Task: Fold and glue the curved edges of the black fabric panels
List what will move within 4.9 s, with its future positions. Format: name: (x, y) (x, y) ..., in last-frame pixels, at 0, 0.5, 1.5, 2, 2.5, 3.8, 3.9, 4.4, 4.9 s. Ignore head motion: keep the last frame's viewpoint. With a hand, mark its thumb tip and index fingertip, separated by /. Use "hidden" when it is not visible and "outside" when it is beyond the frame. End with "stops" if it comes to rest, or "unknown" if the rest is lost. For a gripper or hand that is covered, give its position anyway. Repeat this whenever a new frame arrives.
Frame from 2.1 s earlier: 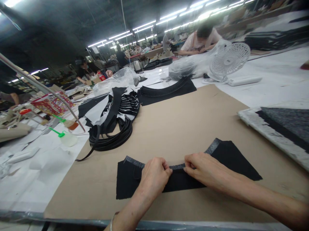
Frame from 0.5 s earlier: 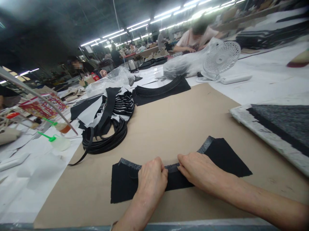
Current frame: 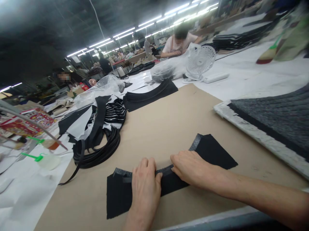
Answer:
curved black fabric panel: (170, 182) (178, 180) (172, 178) (169, 179) (174, 179) (174, 177) (175, 177) (174, 178) (170, 183)
left hand: (156, 173)/(157, 172) (163, 188)/(174, 173) (166, 184)/(176, 171) (180, 177)/(190, 163) (183, 173)/(190, 160) (184, 171)/(189, 159) (184, 171)/(189, 160) (183, 174)/(189, 160) (190, 175)/(190, 159)
right hand: (175, 166)/(177, 168) (180, 165)/(183, 163) (194, 156)/(193, 158) (192, 156)/(194, 156) (202, 145)/(202, 145) (200, 143)/(205, 142) (201, 141)/(206, 141) (200, 140)/(205, 141) (209, 148)/(196, 145)

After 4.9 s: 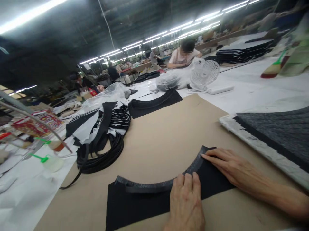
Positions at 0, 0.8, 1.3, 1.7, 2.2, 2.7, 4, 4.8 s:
curved black fabric panel: (174, 198) (169, 197) (168, 200) (168, 200) (170, 196) (171, 197) (169, 195) (168, 195)
left hand: (194, 190)/(195, 173) (201, 194)/(198, 179) (144, 192)/(149, 182) (144, 189)/(147, 186) (139, 188)/(141, 189) (141, 187)/(141, 187) (125, 184)/(125, 183) (122, 185)/(126, 186)
right hand: (215, 162)/(201, 157) (217, 180)/(201, 176) (196, 193)/(175, 190) (186, 192)/(170, 191) (186, 192)/(170, 191) (188, 192)/(170, 190) (163, 192)/(144, 193) (165, 194)/(139, 197)

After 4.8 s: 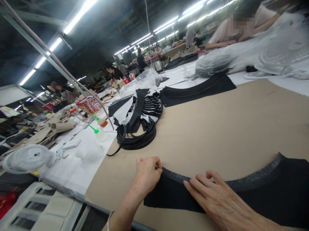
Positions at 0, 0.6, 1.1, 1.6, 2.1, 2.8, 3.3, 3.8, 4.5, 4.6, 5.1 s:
curved black fabric panel: (220, 200) (219, 200) (216, 199) (214, 198) (212, 197) (211, 198) (208, 198) stops
narrow black strip: (215, 187) (216, 187) (214, 186) (213, 187) (211, 186) (210, 186) (208, 186) stops
left hand: (158, 169)/(162, 171) (159, 170)/(159, 165) (156, 169)/(155, 167) (152, 167)/(154, 168) (152, 166)/(151, 164) (146, 173)/(156, 169) (155, 169)/(161, 162) (154, 169)/(158, 165) (155, 166)/(161, 170) (155, 166)/(160, 170) (152, 169)/(161, 172)
right hand: (218, 198)/(184, 189) (198, 190)/(180, 185) (180, 184)/(168, 179) (181, 186)/(166, 179) (181, 185)/(167, 184) (180, 187)/(167, 183) (170, 177)/(165, 176) (165, 172)/(162, 169) (168, 173)/(163, 173) (167, 173)/(162, 173) (171, 177)/(162, 175)

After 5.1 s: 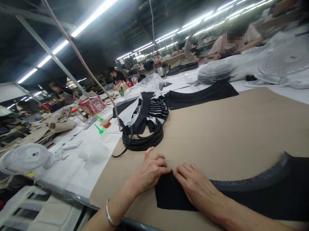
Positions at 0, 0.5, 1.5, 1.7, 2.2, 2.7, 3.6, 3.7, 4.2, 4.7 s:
curved black fabric panel: (225, 200) (226, 199) (219, 199) (220, 199) (218, 198) (215, 197) (227, 200) stops
narrow black strip: (223, 187) (224, 187) (218, 187) (219, 187) (217, 187) (214, 186) (225, 187) (224, 186) stops
left hand: (163, 170)/(173, 174) (157, 170)/(167, 170) (156, 180)/(166, 170) (156, 181)/(166, 170) (155, 185)/(165, 172) (157, 185)/(165, 171) (153, 186)/(165, 174) (152, 186)/(164, 173) (174, 179)/(183, 176) (176, 176)/(188, 182)
right hand: (182, 179)/(174, 177) (180, 177)/(174, 177) (172, 174)/(164, 172) (173, 174)/(165, 173) (172, 175)/(161, 168) (173, 179)/(160, 169) (171, 168)/(161, 161) (178, 167)/(169, 158) (190, 185)/(186, 177) (201, 184)/(194, 185)

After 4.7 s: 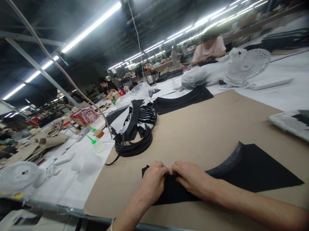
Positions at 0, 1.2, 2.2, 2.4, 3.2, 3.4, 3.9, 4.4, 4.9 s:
curved black fabric panel: (200, 187) (202, 187) (203, 189) (203, 188) (204, 190) (207, 192) stops
narrow black strip: (198, 177) (199, 177) (199, 181) (200, 180) (200, 181) (203, 182) stops
left hand: (161, 174)/(171, 178) (165, 186)/(176, 177) (173, 189)/(182, 180) (175, 187)/(187, 176) (180, 192)/(196, 177) (181, 198)/(196, 180) (178, 193)/(177, 177) (154, 184)/(158, 173) (155, 182)/(159, 171)
right hand: (182, 177)/(176, 179) (186, 180)/(185, 187) (197, 178)/(199, 187) (200, 178)/(202, 187) (205, 180)/(202, 186) (206, 182)/(204, 189) (208, 183)/(203, 192) (208, 183)/(204, 193) (205, 183)/(204, 194)

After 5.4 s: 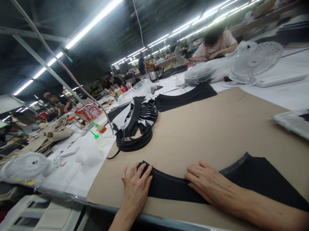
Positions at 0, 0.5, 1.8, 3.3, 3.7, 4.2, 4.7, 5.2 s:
curved black fabric panel: (196, 191) (191, 192) (199, 193) (194, 197) (182, 198) (183, 198) (184, 197) (184, 195)
narrow black strip: (194, 182) (190, 183) (197, 183) (192, 187) (181, 188) (182, 188) stops
left hand: (147, 175)/(153, 167) (172, 184)/(180, 178) (187, 185)/(197, 185) (175, 194)/(183, 182) (157, 188)/(164, 180) (187, 190)/(198, 188) (191, 199)/(198, 184) (190, 200)/(201, 185)
right hand: (191, 181)/(191, 186) (189, 183)/(187, 183) (210, 185)/(205, 185) (214, 188)/(217, 196) (207, 198)/(202, 189) (208, 187)/(203, 189) (210, 187)/(214, 196) (217, 186)/(222, 193)

